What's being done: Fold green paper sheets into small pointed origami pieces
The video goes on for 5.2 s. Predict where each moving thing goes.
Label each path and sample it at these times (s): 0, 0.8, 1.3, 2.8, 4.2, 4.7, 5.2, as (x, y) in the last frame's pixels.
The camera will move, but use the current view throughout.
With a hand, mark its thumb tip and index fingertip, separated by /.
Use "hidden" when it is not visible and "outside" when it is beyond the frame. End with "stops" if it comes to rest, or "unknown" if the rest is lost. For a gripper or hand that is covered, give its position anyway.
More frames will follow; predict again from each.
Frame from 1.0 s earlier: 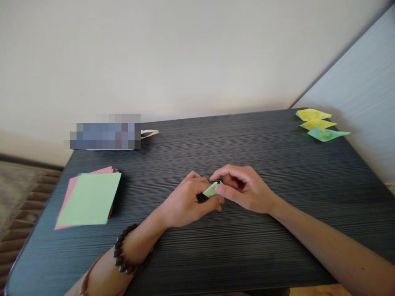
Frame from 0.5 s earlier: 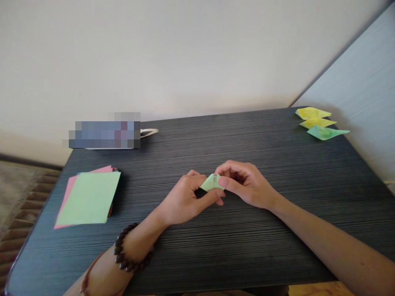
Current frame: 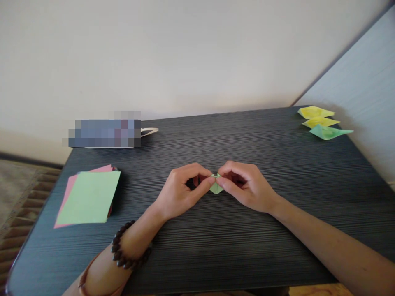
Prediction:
green origami boat: (216, 186) (213, 161) (213, 163) (212, 176) stops
left hand: (214, 180)/(214, 183) (200, 160)/(198, 160) (203, 163)/(197, 155) (213, 178)/(215, 176) (206, 181)/(210, 177) (211, 177)/(204, 177) (210, 180)/(199, 177)
right hand: (218, 182)/(221, 184) (229, 161)/(228, 159) (228, 160)/(229, 159) (220, 173)/(220, 171) (222, 176)/(224, 177) (219, 177)/(225, 178) (224, 178)/(231, 177)

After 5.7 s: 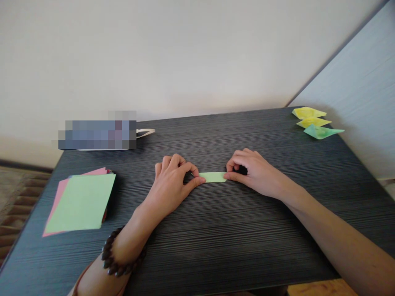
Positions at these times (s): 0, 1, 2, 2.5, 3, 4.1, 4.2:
left hand: (204, 179)/(197, 175) (205, 178)/(195, 176) (204, 176)/(206, 175) (203, 177)/(208, 173) (206, 177)/(206, 174) (205, 178)/(207, 175) (205, 179)/(205, 178)
right hand: (225, 175)/(231, 175) (220, 169)/(220, 169) (223, 175)/(219, 176) (221, 176)/(216, 171) (221, 175)/(220, 171) (220, 176)/(215, 175) (219, 178)/(215, 177)

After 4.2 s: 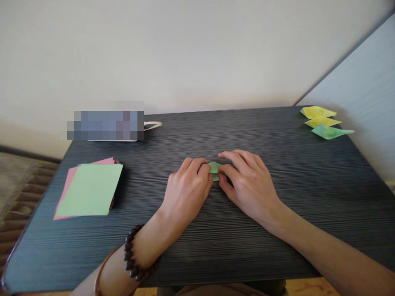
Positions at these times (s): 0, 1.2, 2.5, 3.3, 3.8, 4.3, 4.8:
left hand: (210, 173)/(209, 173) (210, 177)/(212, 182) (215, 176)/(218, 175) (212, 175)/(211, 167) (204, 173)/(208, 173) (212, 176)/(216, 175) (215, 179)/(216, 174)
right hand: (224, 173)/(220, 172) (226, 177)/(223, 181) (225, 174)/(223, 176) (224, 177)/(223, 168) (228, 172)/(226, 167) (228, 173)/(221, 173) (225, 174)/(220, 172)

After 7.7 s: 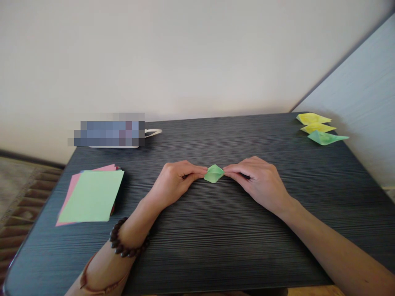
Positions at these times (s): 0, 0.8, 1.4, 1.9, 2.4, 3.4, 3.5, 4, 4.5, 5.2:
green origami boat: (214, 173) (215, 170) (214, 170) (241, 158) (323, 152) (330, 152) stops
green paper sheet: (92, 196) (92, 196) (92, 196) (92, 196) (92, 196) (92, 196) (92, 196) (92, 192) (162, 189) (224, 173)
left hand: (203, 175)/(210, 174) (201, 172)/(202, 171) (200, 172)/(199, 165) (201, 172)/(203, 170) (213, 182)/(217, 180) (162, 188)/(151, 165) (135, 191)/(118, 173) (119, 194)/(120, 187) (160, 181)/(156, 178) (217, 161)/(217, 161)
right hand: (228, 174)/(224, 175) (233, 171)/(227, 170) (230, 168)/(228, 165) (264, 158)/(259, 155) (361, 152)/(351, 152) (226, 188)/(216, 182) (212, 187)/(202, 182) (207, 185)/(198, 182) (214, 184)/(211, 153) (237, 170)/(228, 162)

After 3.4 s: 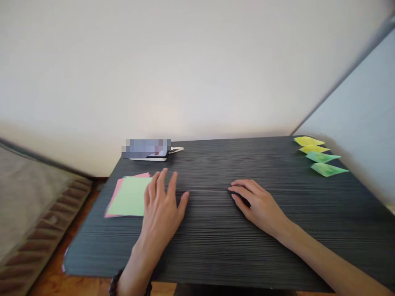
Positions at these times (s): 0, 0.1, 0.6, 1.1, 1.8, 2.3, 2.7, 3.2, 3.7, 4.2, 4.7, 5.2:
green paper sheet: (131, 196) (131, 196) (131, 193) (187, 190) (234, 182) (236, 176) (238, 177) (235, 175) stops
left hand: (184, 192)/(177, 173) (163, 194)/(152, 178) (151, 195)/(150, 191) (189, 183)/(184, 182) (228, 173)/(227, 173) (230, 170)/(231, 169) (230, 172)/(228, 168) (232, 173)/(228, 170) (230, 171)/(229, 171) stops
right hand: (235, 196)/(227, 191) (223, 194)/(215, 190) (219, 192)/(211, 190) (226, 190)/(223, 166) (244, 181)/(236, 174) (254, 174)/(241, 166) (253, 175)/(239, 173) (243, 177)/(241, 164) stops

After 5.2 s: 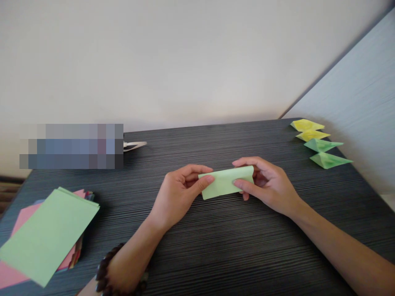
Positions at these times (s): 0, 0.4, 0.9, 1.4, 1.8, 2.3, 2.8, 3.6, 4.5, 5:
green paper sheet: (226, 182) (225, 182) (225, 181) (225, 182) (225, 182) (225, 182) (228, 183) (222, 182) (222, 184) (234, 206)
left hand: (215, 177)/(213, 173) (215, 178)/(213, 173) (215, 178)/(213, 173) (215, 178)/(213, 173) (215, 178)/(213, 173) (214, 177)/(212, 174) (213, 177)/(211, 174) (211, 177)/(207, 172) (212, 180)/(208, 177) (223, 191)/(220, 195)
right hand: (236, 185)/(233, 166) (236, 185)/(235, 166) (236, 185)/(234, 166) (236, 185)/(234, 167) (236, 185)/(234, 166) (236, 186)/(233, 166) (245, 180)/(235, 164) (241, 174)/(233, 163) (240, 175)/(233, 162) (246, 191)/(238, 184)

